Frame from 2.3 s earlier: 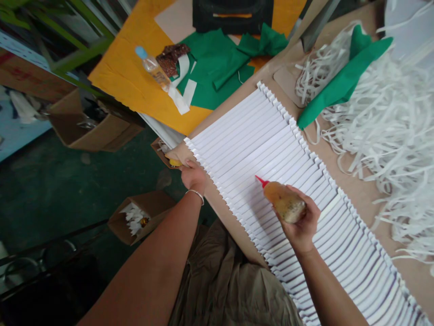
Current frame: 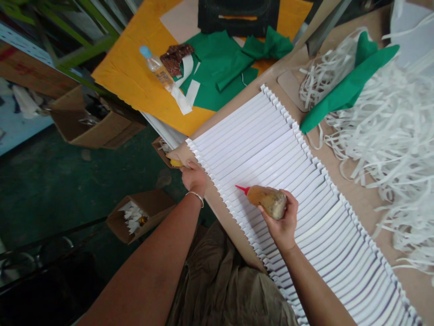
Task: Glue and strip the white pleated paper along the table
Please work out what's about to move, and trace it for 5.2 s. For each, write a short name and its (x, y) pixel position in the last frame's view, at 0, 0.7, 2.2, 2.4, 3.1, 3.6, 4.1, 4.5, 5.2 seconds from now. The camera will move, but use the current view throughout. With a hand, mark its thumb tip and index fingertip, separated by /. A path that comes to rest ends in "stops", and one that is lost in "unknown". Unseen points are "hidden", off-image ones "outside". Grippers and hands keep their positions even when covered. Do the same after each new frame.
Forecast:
amber glue bottle with red nozzle: (265, 199) (333, 149) (257, 192) (265, 193) (327, 145) (309, 153) (277, 175) (255, 187) (326, 140)
right hand: (259, 209)/(281, 193) (342, 146)/(350, 151) (254, 199)/(273, 186) (258, 204)/(280, 187) (336, 141)/(342, 144) (316, 151)/(327, 151) (278, 178)/(293, 172) (251, 192)/(270, 180) (336, 135)/(340, 139)

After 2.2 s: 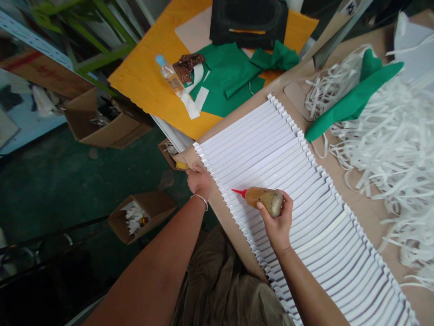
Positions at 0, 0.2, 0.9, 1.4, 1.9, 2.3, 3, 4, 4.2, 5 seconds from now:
amber glue bottle with red nozzle: (262, 198) (270, 200) (332, 154) (315, 161) (281, 181) (260, 192) (331, 149) (289, 166) (277, 174) (300, 167)
right hand: (259, 205)/(277, 193) (262, 210)/(285, 194) (341, 151)/(348, 154) (322, 160)/(332, 161) (283, 184)/(298, 180) (256, 198)/(275, 186) (341, 145)/(346, 149) (292, 167)/(306, 165) (278, 175)/(294, 170) (290, 174)/(321, 163)

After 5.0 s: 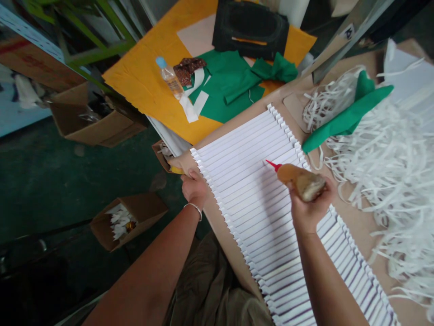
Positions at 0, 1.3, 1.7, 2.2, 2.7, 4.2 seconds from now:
amber glue bottle with red nozzle: (298, 180) (283, 171) (256, 185) (295, 175) (302, 210) hidden
left hand: (191, 170)/(191, 178) (191, 170)/(191, 177) (192, 170)/(191, 177) (190, 171)/(190, 178) (177, 168)/(180, 170) (183, 143)/(187, 152)
right hand: (289, 186)/(319, 178) (286, 171)/(299, 169) (253, 189)/(271, 180) (286, 180)/(314, 173) (317, 217)/(311, 209) unknown

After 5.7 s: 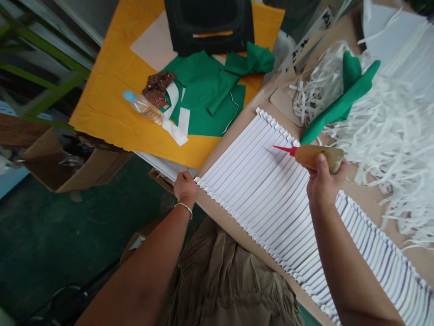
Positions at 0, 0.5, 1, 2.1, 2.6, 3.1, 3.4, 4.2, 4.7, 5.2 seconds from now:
amber glue bottle with red nozzle: hidden (311, 140) hidden (274, 185) (307, 136) (292, 147) (273, 166) (271, 177) (302, 131) (288, 143)

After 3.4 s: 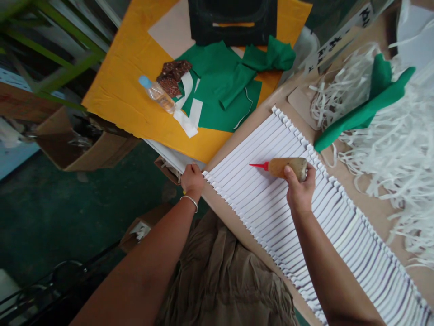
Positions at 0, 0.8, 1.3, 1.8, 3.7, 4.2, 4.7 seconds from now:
amber glue bottle with red nozzle: (285, 168) (283, 179) (320, 135) (303, 146) (313, 130) (289, 148) (259, 170)
right hand: (288, 170)/(301, 164) (276, 187)/(303, 172) (327, 133)/(338, 136) (308, 145)/(321, 142) (316, 129)/(330, 127) (292, 147)/(305, 143) (260, 171)/(274, 164)

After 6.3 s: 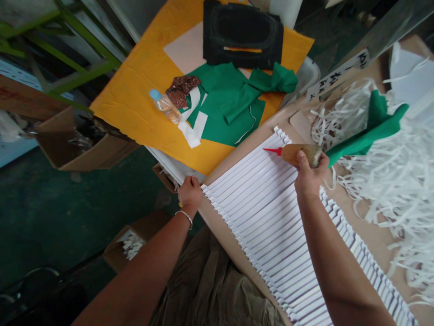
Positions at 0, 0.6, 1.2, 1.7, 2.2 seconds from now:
amber glue bottle with red nozzle: (298, 155) (264, 179) (250, 191) (311, 147) (296, 152)
right hand: (300, 155)/(314, 152) (264, 181)/(279, 175) (245, 199)/(265, 182) (315, 144)/(328, 144) (298, 151)/(312, 148)

